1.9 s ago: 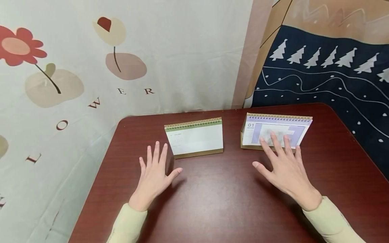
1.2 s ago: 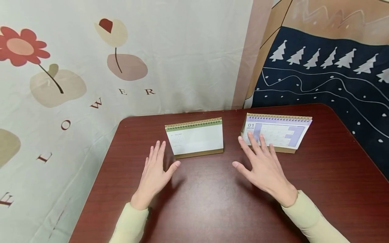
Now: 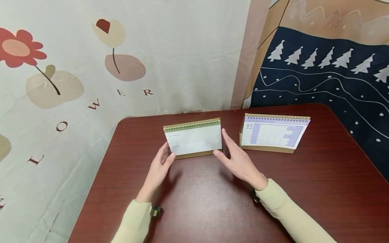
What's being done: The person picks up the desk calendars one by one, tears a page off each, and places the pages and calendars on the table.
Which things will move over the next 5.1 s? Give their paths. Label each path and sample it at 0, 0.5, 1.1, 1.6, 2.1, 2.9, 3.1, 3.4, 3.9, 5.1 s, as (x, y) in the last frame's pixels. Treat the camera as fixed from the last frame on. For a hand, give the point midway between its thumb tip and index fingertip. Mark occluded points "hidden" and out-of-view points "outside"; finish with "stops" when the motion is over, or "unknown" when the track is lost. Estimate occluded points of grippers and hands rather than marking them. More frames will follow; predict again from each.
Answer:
green spiral desk calendar: (194, 138) (194, 139) (198, 138) (200, 138) (202, 134) (207, 132) (207, 131) (211, 132) stops
white calendar page with green edge: (194, 138) (194, 139) (198, 136) (200, 136) (202, 133) (207, 130) (207, 129) (211, 130) (214, 131) (214, 130)
left hand: (166, 148) (167, 149) (168, 151) (168, 150) (172, 154) (177, 153) (178, 152) (182, 152) stops
right hand: (213, 140) (212, 140) (216, 139) (220, 137) (226, 133) (233, 130) (234, 129) (222, 136) (201, 145) (208, 147)

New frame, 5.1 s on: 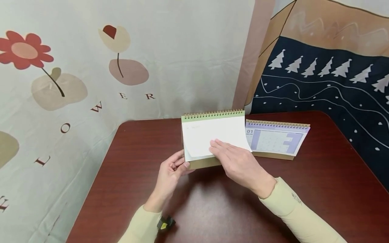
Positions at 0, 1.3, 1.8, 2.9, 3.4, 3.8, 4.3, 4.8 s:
green spiral desk calendar: (213, 139) (212, 139) (211, 140) (209, 148) (211, 156) (216, 160) stops
white calendar page with green edge: (215, 135) (213, 132) (212, 131) (223, 119) (225, 118) (229, 120) (231, 121) (233, 120)
left hand: (184, 157) (181, 156) (179, 157) (178, 161) (177, 167) (179, 170) stops
right hand: (209, 151) (211, 151) (215, 149) (232, 108) (229, 99) (228, 97) (228, 97) (231, 96)

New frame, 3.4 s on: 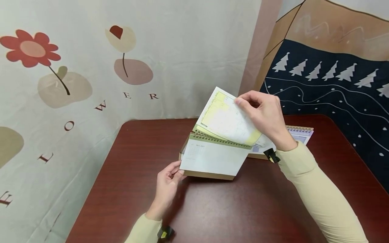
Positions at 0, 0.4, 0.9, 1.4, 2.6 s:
green spiral desk calendar: (213, 157) (218, 161) (219, 162) (220, 163) hidden
white calendar page with green edge: (228, 119) (232, 122) (234, 122) (237, 122) hidden

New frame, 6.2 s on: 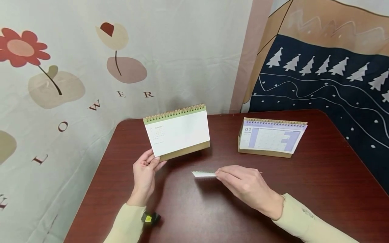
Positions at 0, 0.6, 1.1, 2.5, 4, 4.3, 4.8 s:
white calendar page with green edge: (218, 174) (219, 178) (219, 180) (217, 187) stops
right hand: (213, 178) (205, 189) (205, 197) (207, 202) (222, 179) (224, 178) (228, 174)

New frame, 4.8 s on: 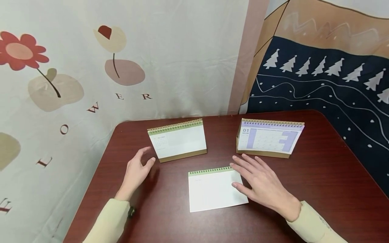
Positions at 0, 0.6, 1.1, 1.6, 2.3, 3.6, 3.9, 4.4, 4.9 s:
left hand: (146, 152) (167, 147) (201, 145) (218, 142) (230, 138) (228, 137) (233, 144) (229, 143) (227, 149)
right hand: (227, 175) (245, 164) (270, 149) (293, 139) (296, 135) (295, 131) (296, 131) (295, 130) (292, 130)

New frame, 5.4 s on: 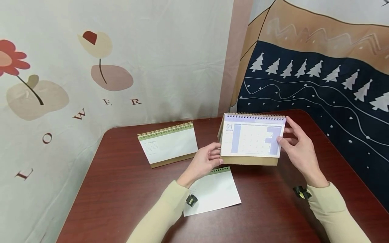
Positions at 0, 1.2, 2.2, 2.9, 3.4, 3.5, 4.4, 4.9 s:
purple spiral desk calendar: (252, 139) (248, 138) (242, 138) stops
right hand: (278, 127) (274, 123) (238, 146) (226, 151) stops

